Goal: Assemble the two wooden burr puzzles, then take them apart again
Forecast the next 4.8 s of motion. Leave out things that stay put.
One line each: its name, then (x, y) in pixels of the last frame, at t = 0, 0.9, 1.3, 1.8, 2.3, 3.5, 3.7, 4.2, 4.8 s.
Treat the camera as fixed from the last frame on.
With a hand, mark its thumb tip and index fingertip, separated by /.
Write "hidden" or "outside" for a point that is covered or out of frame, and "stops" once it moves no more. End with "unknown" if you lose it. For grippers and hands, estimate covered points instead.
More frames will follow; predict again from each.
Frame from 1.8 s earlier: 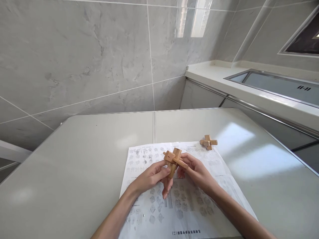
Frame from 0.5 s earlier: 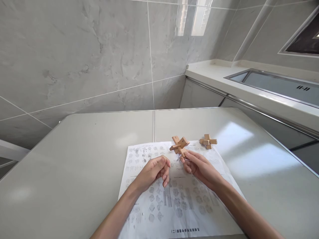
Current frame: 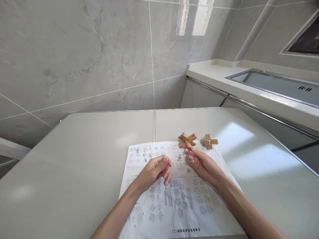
dark wooden puzzle slat with side notch: (187, 141) (188, 134) stops
dark wooden puzzle slat marked 2: (186, 139) (187, 133) stops
dark wooden puzzle slat with slot: (187, 141) (189, 135) stops
light wooden notched puzzle bar: (209, 142) (209, 142) (209, 142) (209, 142) (209, 142) (209, 142) (209, 142) (209, 142) (210, 135)
light wooden puzzle key bar with marked end: (206, 142) (206, 142) (206, 142) (206, 142) (206, 142) (206, 142) (206, 142) (206, 142) (212, 136)
left hand: (169, 158)/(170, 169) (171, 160)/(168, 166) (171, 160)/(168, 166) (171, 159)/(168, 167) (170, 158)/(166, 167) (165, 155)/(160, 165) stops
right hand: (190, 146)/(187, 147) (179, 159)/(176, 161) (178, 159)/(176, 161) (178, 159)/(176, 161) (178, 158)/(176, 161) (188, 148)/(181, 144) (187, 147)/(182, 142) (209, 133)/(199, 137) (206, 134)/(199, 141)

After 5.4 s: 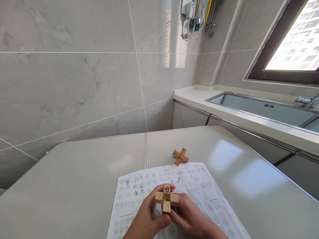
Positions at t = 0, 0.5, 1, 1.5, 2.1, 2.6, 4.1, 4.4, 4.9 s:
light wooden notched puzzle bar: (166, 203) (165, 206) (162, 194) (156, 188) hidden hidden (153, 187) (154, 190) (151, 200)
light wooden notched puzzle bar: (167, 199) (165, 202) (161, 193) (165, 183) (164, 183) (162, 185) (159, 186) (159, 186) (155, 197)
light wooden puzzle key bar with marked end: (167, 192) (167, 197) (165, 191) (170, 181) (169, 181) (167, 185) (170, 186) (166, 187) (161, 195)
left hand: (170, 219)/(171, 189) (169, 226)/(171, 191) (169, 212)/(163, 182) (161, 194)/(155, 177) (160, 193)/(155, 177) (157, 189)/(162, 188) (153, 195)/(150, 193) (162, 203)/(160, 177) (165, 206)/(162, 181)
right hand: (164, 209)/(169, 221) (162, 212)/(165, 213) (166, 196)/(163, 191) (171, 187)/(167, 184) (170, 186)/(167, 184) (168, 191)/(165, 191) (172, 190)/(177, 195) (167, 193)/(169, 192) (167, 202)/(161, 197)

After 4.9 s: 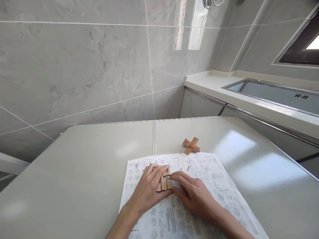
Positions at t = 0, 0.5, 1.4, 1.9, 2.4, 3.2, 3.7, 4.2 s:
light wooden notched puzzle bar: (159, 183) (140, 169) (126, 167) stops
light wooden notched puzzle bar: (163, 181) (142, 166) (131, 165) stops
light wooden puzzle key bar with marked end: (168, 179) (145, 163) (136, 163) stops
left hand: (173, 190)/(171, 166) (148, 164)/(146, 157) (159, 178)/(161, 171) (158, 183)/(153, 193) (159, 179)/(151, 189) (157, 182)/(154, 192) stops
right hand: (175, 186)/(169, 181) (178, 184)/(173, 181) (177, 183)/(172, 181) (177, 182)/(171, 180) (177, 178)/(171, 178) stops

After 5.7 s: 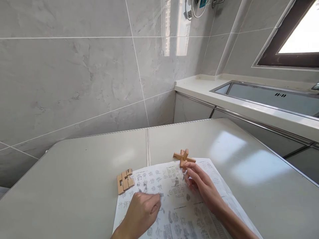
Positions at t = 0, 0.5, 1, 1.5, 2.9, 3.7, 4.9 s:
dark wooden puzzle slat with side notch: (184, 158) (173, 184) (167, 210) (165, 203) (171, 207) (168, 186) (166, 189)
dark wooden puzzle slat marked 2: (184, 155) (173, 181) (168, 209) (167, 204) hidden (164, 200) (167, 196)
dark wooden puzzle slat with slot: (185, 159) (173, 186) (169, 213) (167, 207) (167, 207) (161, 213) (166, 218)
left hand: (153, 198)/(152, 215) (166, 201)/(158, 200) (173, 238)/(171, 189) (167, 228)/(167, 187) (163, 222)/(167, 189) outside/(167, 189) outside/(165, 193)
right hand: (188, 167)/(183, 170) (181, 182)/(189, 195) (173, 205)/(186, 212) (172, 198)/(173, 202) (181, 195)/(178, 197) (174, 188)/(174, 189) (171, 206)/(163, 199)

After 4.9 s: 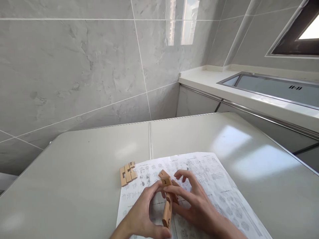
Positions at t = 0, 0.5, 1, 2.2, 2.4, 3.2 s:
dark wooden puzzle slat marked 2: (169, 188) (168, 187) (166, 197) (162, 190) (163, 193) (160, 191)
dark wooden puzzle slat with slot: (167, 208) (179, 204) (183, 199) (189, 175) (188, 176) (177, 176)
left hand: outside/(167, 185) (170, 194)/(178, 192) (169, 195)/(172, 199) (162, 189)/(165, 198) (164, 191)/(164, 197) (157, 183)/(154, 179)
right hand: (173, 197)/(165, 191) (174, 194)/(168, 194) (170, 203)/(169, 198) (183, 174)/(180, 179) (183, 172)/(188, 185) (179, 177)/(176, 170)

